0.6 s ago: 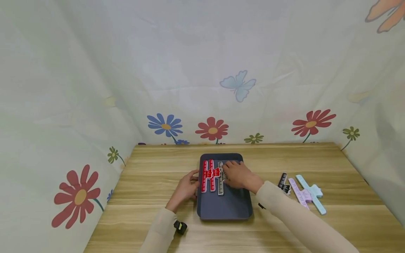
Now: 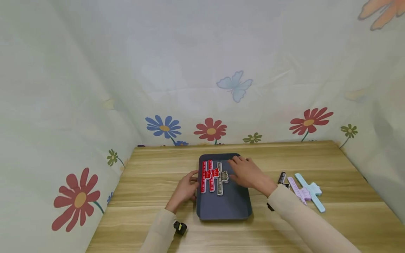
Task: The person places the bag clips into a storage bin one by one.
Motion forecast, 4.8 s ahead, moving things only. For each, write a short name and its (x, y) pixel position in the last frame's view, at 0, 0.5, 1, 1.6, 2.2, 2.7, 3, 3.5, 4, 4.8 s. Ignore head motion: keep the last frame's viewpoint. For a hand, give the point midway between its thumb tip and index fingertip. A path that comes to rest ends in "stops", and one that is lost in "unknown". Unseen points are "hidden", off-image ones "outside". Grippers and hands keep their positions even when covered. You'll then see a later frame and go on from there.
right hand: (224, 168) (238, 165) unknown

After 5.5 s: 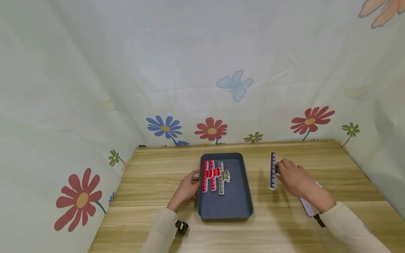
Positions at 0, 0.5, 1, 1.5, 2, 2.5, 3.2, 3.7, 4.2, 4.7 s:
black bag clip with white edging: (274, 170) (268, 166) (264, 162) (253, 162) (243, 166) (237, 171) (233, 175) stops
right hand: (271, 169) (267, 165) (262, 161) (251, 161) (242, 164) (236, 168) (231, 170) (229, 172) stops

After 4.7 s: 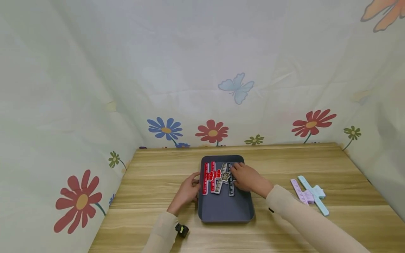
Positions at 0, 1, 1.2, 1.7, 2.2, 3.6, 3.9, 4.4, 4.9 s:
right hand: (228, 174) (238, 174) (245, 175) (264, 177) (283, 177) (297, 185) (299, 187) (301, 189) (298, 192)

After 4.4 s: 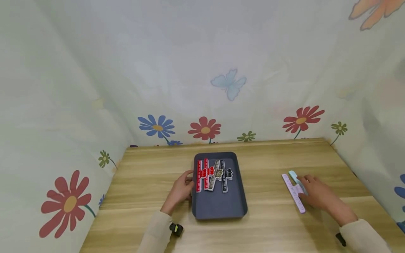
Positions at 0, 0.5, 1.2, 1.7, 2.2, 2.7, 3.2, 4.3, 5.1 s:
lavender bag clip: (295, 193) (295, 193) (293, 191) (287, 189) (283, 181) (280, 175) (279, 172) (264, 168) (246, 173)
right hand: (292, 184) (289, 187) (287, 187) (284, 187) (279, 181) (277, 176) (274, 172) (258, 169) (242, 170)

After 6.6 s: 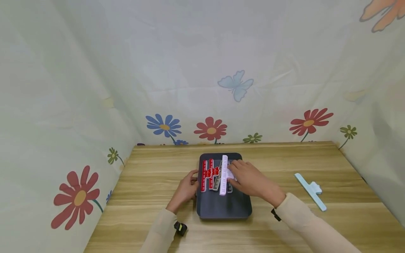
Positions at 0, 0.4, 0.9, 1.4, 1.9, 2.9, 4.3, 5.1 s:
lavender bag clip: (225, 175) (219, 179) (211, 185) (209, 192) (206, 196) stops
right hand: (223, 173) (217, 177) (211, 183) (207, 187) (205, 191) (203, 193) (217, 181) (255, 170)

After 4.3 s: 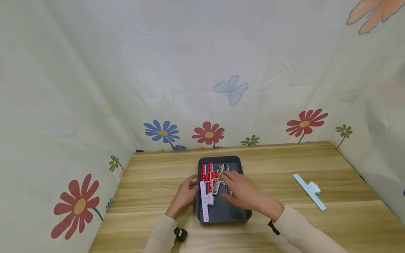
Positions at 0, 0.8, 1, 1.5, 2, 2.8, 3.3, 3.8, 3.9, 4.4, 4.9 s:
light blue bag clip: (311, 191) (311, 191) (311, 191) (311, 191) (311, 191) (311, 191) (312, 191) (309, 191) (308, 190) (303, 188) (297, 184)
right hand: (216, 184) (253, 172) (260, 173) (282, 172) (298, 176) (301, 181) (304, 185) (302, 186) (301, 186) (297, 184) (290, 180)

